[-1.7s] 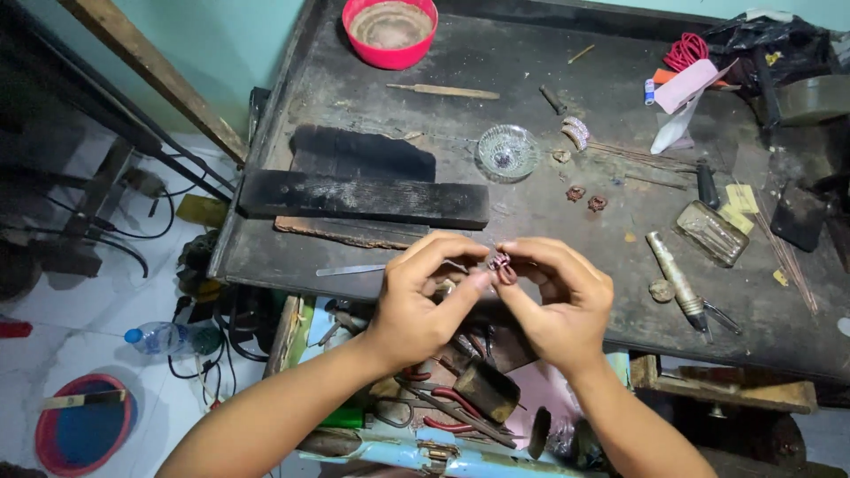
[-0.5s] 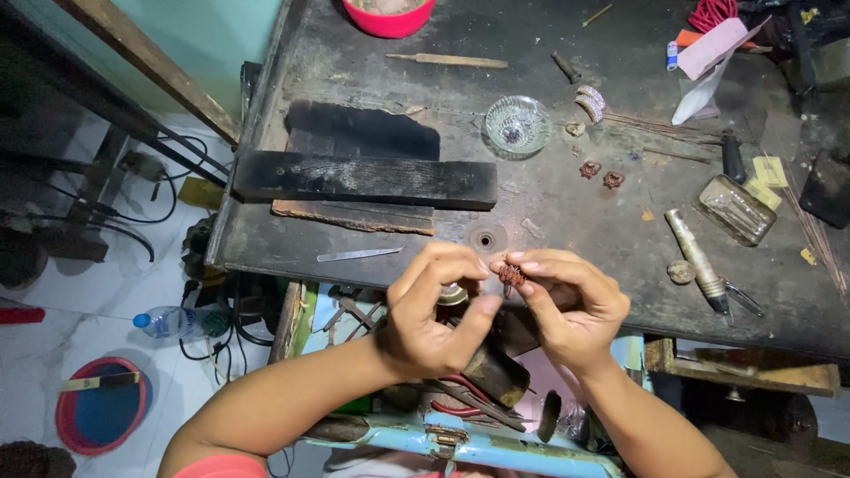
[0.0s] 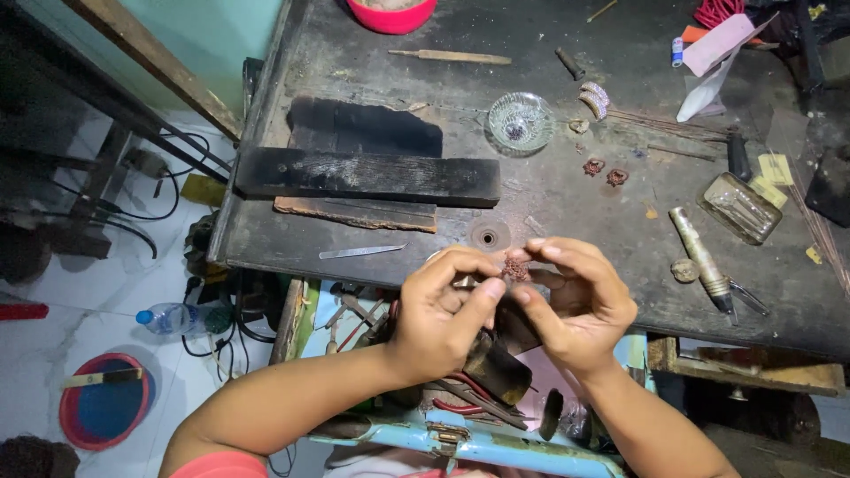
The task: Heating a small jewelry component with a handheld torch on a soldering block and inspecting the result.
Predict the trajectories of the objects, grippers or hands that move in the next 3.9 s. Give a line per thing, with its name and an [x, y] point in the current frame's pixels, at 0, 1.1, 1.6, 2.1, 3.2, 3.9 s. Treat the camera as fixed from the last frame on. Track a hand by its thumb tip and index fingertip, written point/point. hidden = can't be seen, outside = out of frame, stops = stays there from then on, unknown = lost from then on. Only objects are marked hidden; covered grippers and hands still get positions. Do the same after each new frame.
ornate copper ring: [515, 270] [508, 279] [509, 282] [508, 281] [530, 266] [533, 272]
left hand: [497, 284]/[496, 278] [501, 280]/[508, 280] [500, 283]/[507, 283] [500, 282]/[505, 284] [455, 257]/[460, 244] [427, 279]/[423, 259]
right hand: [521, 288]/[548, 252] [500, 304]/[520, 264] [495, 302]/[516, 269] [495, 303]/[518, 262] [521, 287]/[539, 248] [525, 294]/[553, 248]

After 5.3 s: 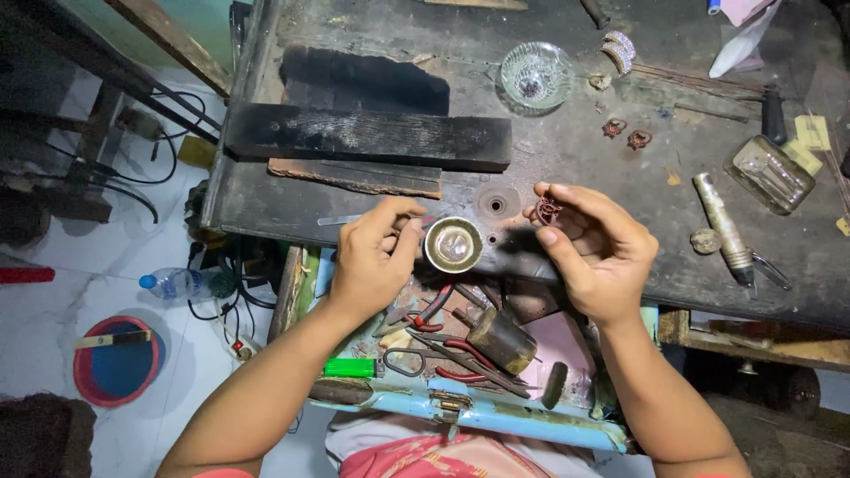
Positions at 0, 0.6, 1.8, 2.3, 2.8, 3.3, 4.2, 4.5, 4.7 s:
ornate copper ring: [546, 211] [545, 213] [525, 239] [511, 245] stops
thin red-handled applicator: hidden [449, 207] [462, 202] [463, 199] [455, 213] [447, 227] [448, 227] [446, 226] [452, 231]
left hand: [412, 225]/[423, 217] [472, 266]/[456, 215] [468, 270]/[463, 213] [472, 269]/[464, 212] [423, 218]/[439, 213] [431, 225]/[433, 225] [432, 225]/[436, 223] [431, 224]/[435, 224] [437, 232]/[441, 230]
right hand: [541, 228]/[558, 191] [539, 231]/[551, 195] [520, 255]/[534, 226] [509, 259]/[524, 233] [507, 256]/[519, 231] stops

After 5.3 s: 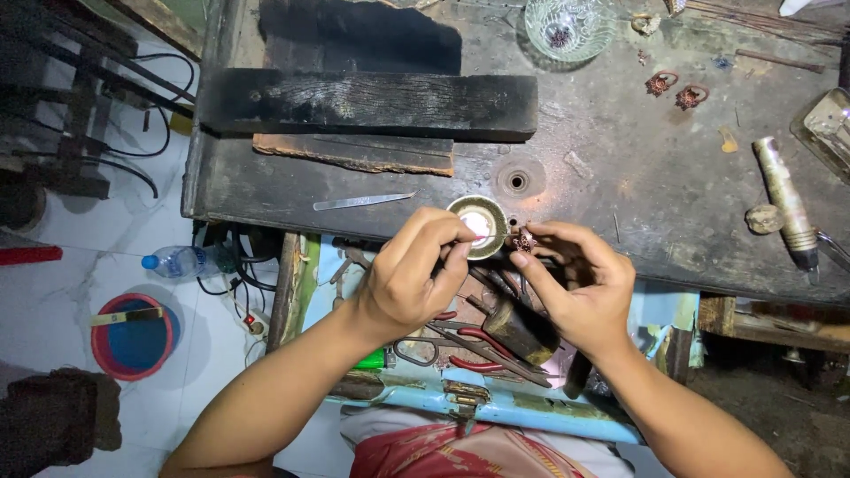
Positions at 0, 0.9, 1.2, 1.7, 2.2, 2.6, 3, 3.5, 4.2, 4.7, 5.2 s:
thin red-handled applicator: [481, 239] [482, 242] [458, 220] [455, 219] [459, 220] [473, 231] [475, 236] stops
left hand: [468, 241]/[475, 241] [470, 243]/[480, 244] [439, 220]/[441, 220] [434, 216]/[440, 214] [438, 216]/[445, 213] [447, 226]/[455, 223] [452, 232]/[460, 229] stops
right hand: [517, 257]/[537, 230] [516, 256]/[534, 231] [522, 251]/[539, 225] [527, 248]/[542, 220] [519, 252]/[532, 226] [516, 252]/[519, 237] stops

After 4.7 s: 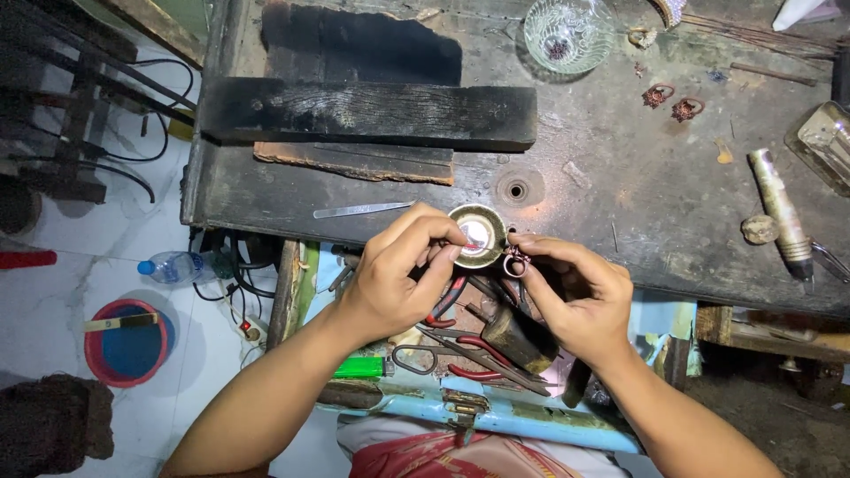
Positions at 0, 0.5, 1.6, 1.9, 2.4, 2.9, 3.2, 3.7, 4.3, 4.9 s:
ornate copper ring: [515, 262] [516, 261] [527, 245] stops
thin red-handled applicator: [477, 248] [473, 248] [463, 235] [452, 232] [448, 232] [452, 226] [452, 225] [454, 220] [457, 227] [472, 243]
left hand: [454, 243]/[462, 241] [450, 242]/[458, 240] [445, 235]/[450, 233] [429, 234]/[435, 232] [426, 235]/[433, 230] [432, 230]/[438, 228] [429, 229]/[438, 221] [432, 218]/[438, 215] [435, 224]/[442, 222] [454, 240]/[459, 238]
right hand: [516, 261]/[524, 252] [513, 262]/[521, 251] [530, 257]/[539, 235] stops

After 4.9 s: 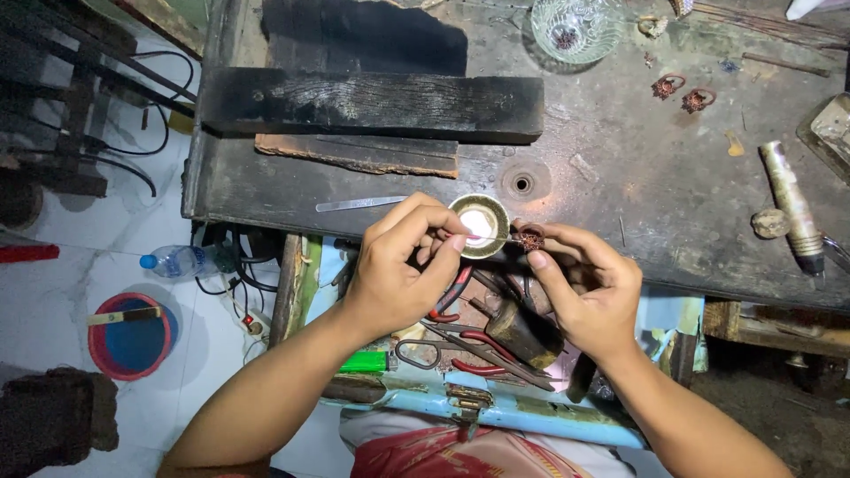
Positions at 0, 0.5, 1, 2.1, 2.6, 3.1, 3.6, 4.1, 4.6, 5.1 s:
thin red-handled applicator: [477, 238] [481, 240] [482, 240] [480, 238] [480, 239] [478, 238] [462, 234] [460, 218] [461, 220] [467, 228]
left hand: [458, 235]/[463, 233] [460, 239]/[466, 237] [461, 239]/[467, 237] [459, 237]/[464, 237] [460, 237]/[465, 237] [456, 234]/[463, 236] [448, 228]/[450, 229] [439, 216]/[444, 216] [440, 219]/[445, 218] [449, 225]/[453, 225]
right hand: [536, 252]/[544, 230] [534, 250]/[540, 229] [535, 252]/[541, 232] [543, 249]/[542, 231] [542, 249]/[540, 232] [543, 248]/[541, 231] [525, 257]/[540, 230] [541, 253]/[554, 220] [566, 238]/[563, 221] [554, 248]/[557, 225]

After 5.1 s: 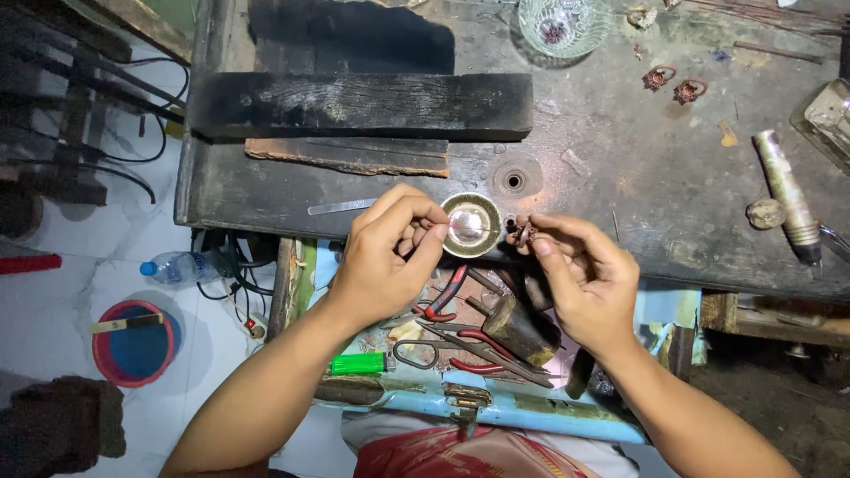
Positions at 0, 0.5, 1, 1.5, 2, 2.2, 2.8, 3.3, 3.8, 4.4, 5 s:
ornate copper ring: [523, 235] [517, 241] [515, 241] [517, 241] [516, 241] [515, 241] [523, 234] [518, 236] [518, 237] [517, 248] [515, 250]
thin red-handled applicator: [458, 227] [475, 238] [476, 239] [476, 238] [475, 237] [470, 235] [452, 220] [451, 223] [455, 225] [464, 241] [468, 241]
left hand: [440, 225]/[445, 224] [454, 237]/[461, 235] [456, 236]/[461, 234] [454, 236]/[461, 233] [454, 235]/[461, 232] [449, 231]/[456, 229] [430, 219]/[434, 217] [429, 221]/[435, 218] [430, 223]/[436, 222] [448, 239]/[453, 237] [450, 240]/[455, 240]
right hand: [548, 245]/[551, 221] [531, 247]/[532, 227] [530, 248]/[531, 228] [533, 251]/[533, 228] [532, 251]/[536, 226] [533, 251]/[536, 224] [538, 244]/[541, 226] [531, 246]/[536, 228] [532, 246]/[535, 228] [524, 255]/[532, 235] [524, 255]/[532, 238]

